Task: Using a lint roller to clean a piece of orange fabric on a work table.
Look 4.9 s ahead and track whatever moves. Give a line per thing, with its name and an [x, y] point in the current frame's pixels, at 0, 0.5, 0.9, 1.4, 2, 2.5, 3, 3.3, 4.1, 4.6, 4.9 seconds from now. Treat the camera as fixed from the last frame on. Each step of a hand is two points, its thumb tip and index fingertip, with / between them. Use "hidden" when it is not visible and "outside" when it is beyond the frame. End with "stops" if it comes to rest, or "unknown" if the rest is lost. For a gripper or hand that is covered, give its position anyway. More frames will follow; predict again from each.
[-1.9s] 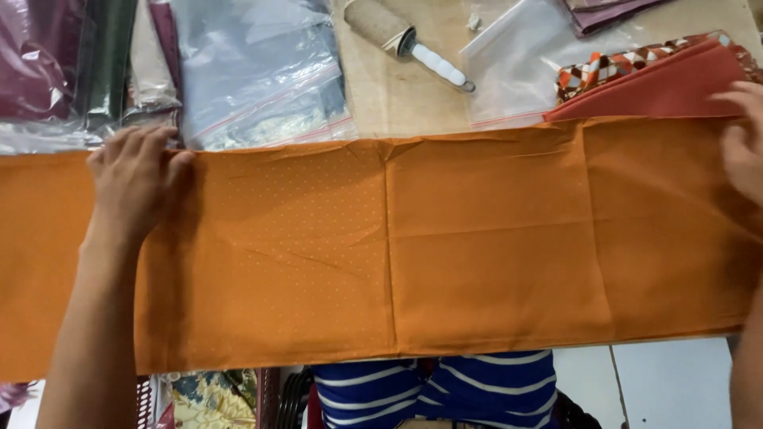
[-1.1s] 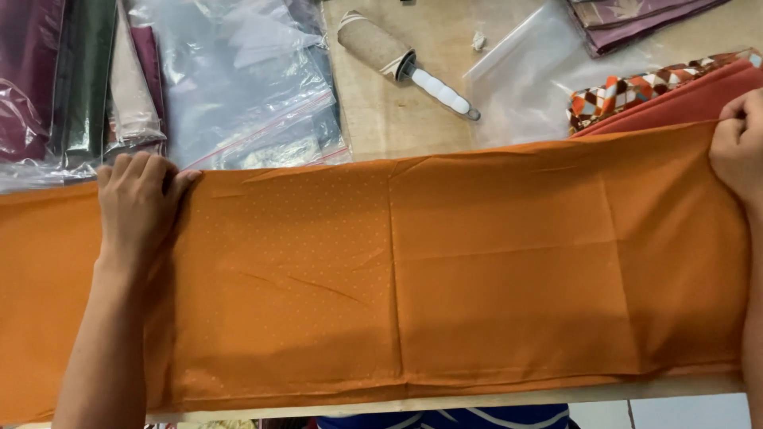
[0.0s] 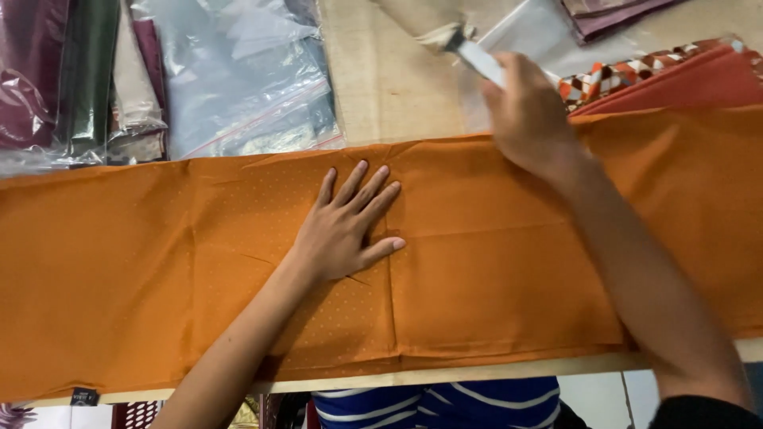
lint roller with white handle: [451, 37] [755, 219] [716, 215] outside outside outside outside outside outside outside outside
left hand: [402, 242]/[397, 184] [541, 286]/[545, 233] [631, 321]/[656, 264] [639, 322]/[663, 265] [636, 320]/[662, 267] [641, 322]/[665, 268] [641, 323]/[666, 269] [638, 323]/[664, 270] [636, 323]/[662, 267] [612, 107]/[610, 117] [664, 132]/[665, 168]
right hand: [489, 86]/[496, 64] outside/[759, 289] [725, 265]/[702, 277] outside outside outside outside outside outside [759, 228]/[721, 234] [762, 229]/[723, 233]

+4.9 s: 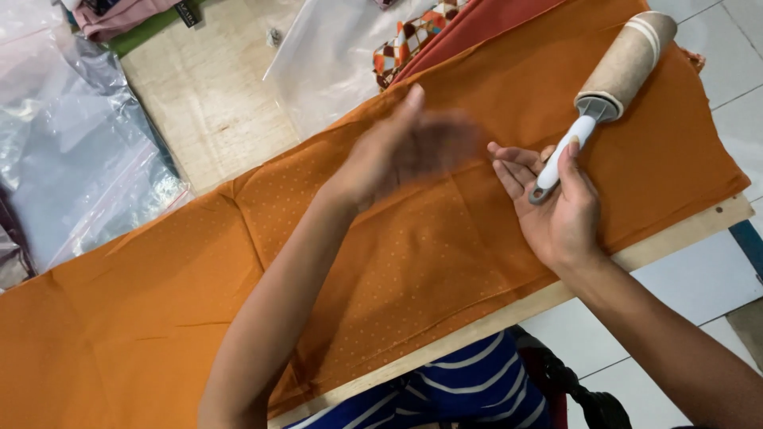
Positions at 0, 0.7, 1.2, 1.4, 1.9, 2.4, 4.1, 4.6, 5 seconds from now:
orange dotted fabric: [260, 276] [260, 276] [260, 276] [260, 276] [260, 276] [260, 276] [297, 282] [244, 318] [251, 316]
lint roller with white handle: [601, 101] [601, 98] [593, 103] [590, 106] [541, 173] [346, 232] [171, 229] stops
left hand: [414, 90]/[463, 115] [245, 126]/[301, 119] [160, 205]/[216, 187] [38, 233]/[83, 205] [255, 363]/[220, 323] [267, 384]/[225, 323] outside outside outside
right hand: [574, 141]/[541, 158] [570, 142]/[538, 157] [564, 145]/[533, 162] [562, 146]/[533, 164] [548, 149]/[525, 162] [379, 272]/[378, 302] [207, 264]/[215, 292] stops

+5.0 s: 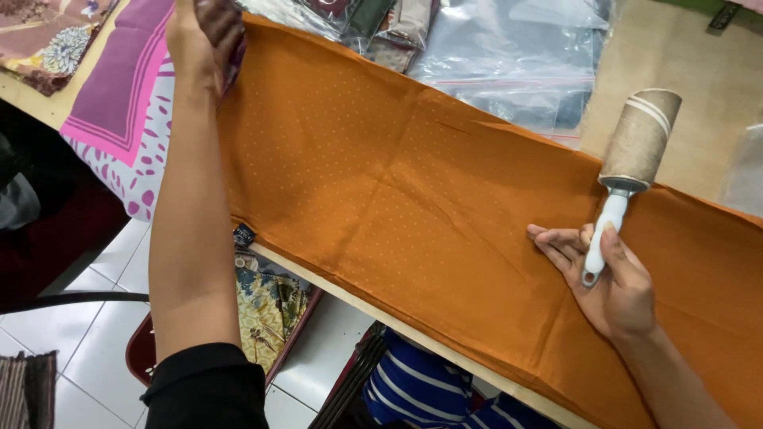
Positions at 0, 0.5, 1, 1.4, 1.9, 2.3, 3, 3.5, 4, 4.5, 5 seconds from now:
lint roller with white handle: [626, 179] [619, 177] [621, 177] [618, 178] [620, 179] [623, 181] [624, 176] [624, 177] [626, 176] [627, 176] [648, 172]
left hand: outside [271, 170]/[274, 136] [264, 189]/[244, 139] [267, 216]/[254, 164] [241, 204]/[235, 164] [375, 169]/[373, 119] [414, 160]/[426, 119] [382, 114]/[373, 64] [454, 168]/[467, 136] [451, 198]/[460, 143] [453, 269]/[464, 211]
right hand: [606, 230]/[579, 246] [608, 225]/[582, 247] [608, 225]/[584, 248] [606, 225]/[581, 247] [605, 225]/[576, 241] [605, 227]/[577, 240] [607, 226]/[580, 244] [609, 226]/[583, 249] [615, 224]/[594, 250] [614, 224]/[593, 248] [618, 222]/[590, 232]

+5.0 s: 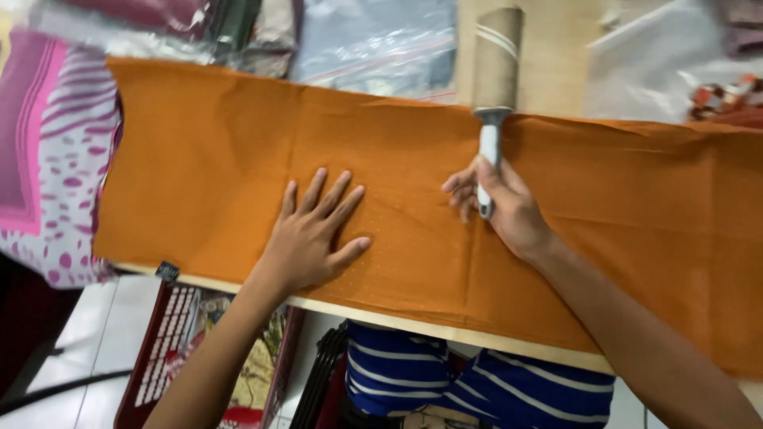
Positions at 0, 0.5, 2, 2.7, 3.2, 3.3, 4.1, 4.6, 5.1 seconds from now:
lint roller with white handle: [494, 107] outside outside outside outside outside outside outside outside
left hand: [367, 244]/[363, 189] [563, 223]/[575, 203] outside outside [750, 204]/[755, 141] [750, 203]/[757, 139] [739, 199]/[749, 138] stops
right hand: [484, 158]/[470, 175] outside outside outside outside outside outside outside outside

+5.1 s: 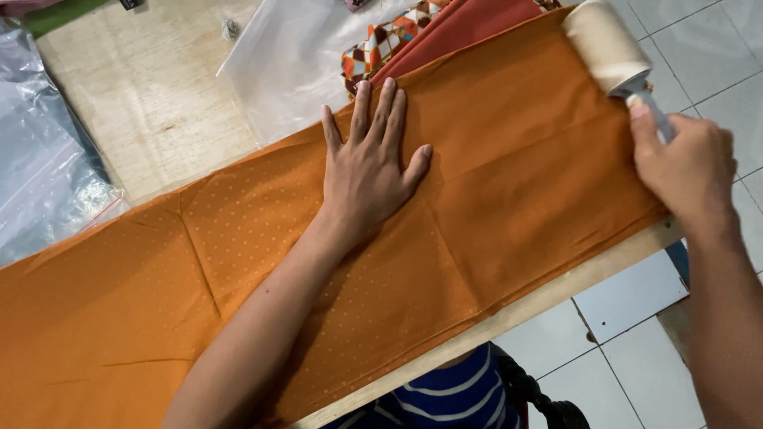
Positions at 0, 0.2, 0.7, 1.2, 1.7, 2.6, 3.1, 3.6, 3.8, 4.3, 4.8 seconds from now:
lint roller with white handle: [626, 77] [667, 61] [584, 101] [526, 140] [583, 91] [522, 212] [523, 156] [574, 236] [568, 175] [605, 252] [585, 227]
left hand: [429, 148]/[401, 89] [429, 147]/[401, 89] [429, 148]/[401, 89] [397, 118]/[382, 102] [394, 129]/[389, 99] [397, 133]/[393, 96] [397, 132]/[393, 94] [400, 129]/[392, 90] [440, 157]/[452, 118] [453, 172]/[461, 132] [489, 278]/[488, 155]
right hand: [636, 106]/[653, 160] [675, 90]/[692, 138] [608, 126]/[643, 178] [559, 174]/[585, 209] [593, 130]/[613, 170] [550, 188]/[541, 198] [562, 135]/[555, 145] [600, 206]/[596, 225] [606, 163]/[613, 205] [651, 239]/[637, 264] [608, 267]/[626, 302]

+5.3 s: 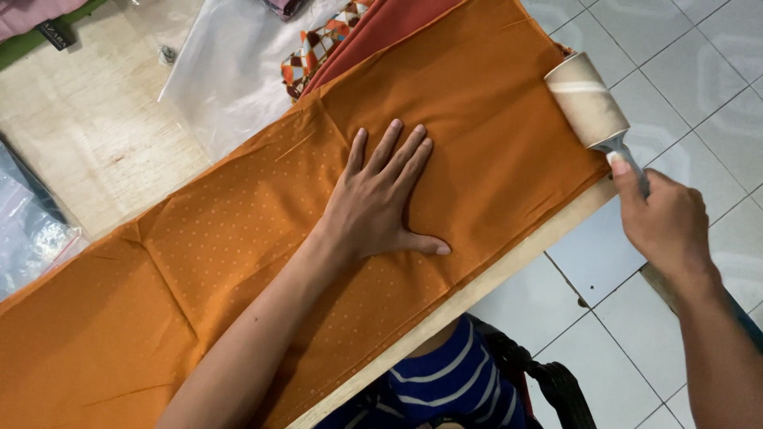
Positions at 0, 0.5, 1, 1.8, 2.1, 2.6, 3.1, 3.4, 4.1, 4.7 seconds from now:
lint roller with white handle: [604, 133] [575, 201] [671, 157] [638, 197] [643, 212] [658, 189] [659, 193] [604, 227] [648, 184] [624, 180]
left hand: [448, 255]/[428, 140] [447, 255]/[429, 140] [448, 254]/[431, 139] [501, 317]/[514, 241] [498, 316]/[511, 242] [497, 315]/[510, 241] [497, 314]/[509, 242] [500, 316]/[513, 241] [495, 312]/[509, 242] [495, 313]/[508, 241]
right hand: [619, 161]/[642, 212] [605, 239]/[632, 279] [681, 197]/[690, 249] [656, 231]/[664, 276] [665, 259]/[666, 295] [668, 239]/[689, 284] [669, 234]/[686, 280] [638, 261]/[649, 287] [660, 220]/[669, 262] [640, 214]/[645, 255]

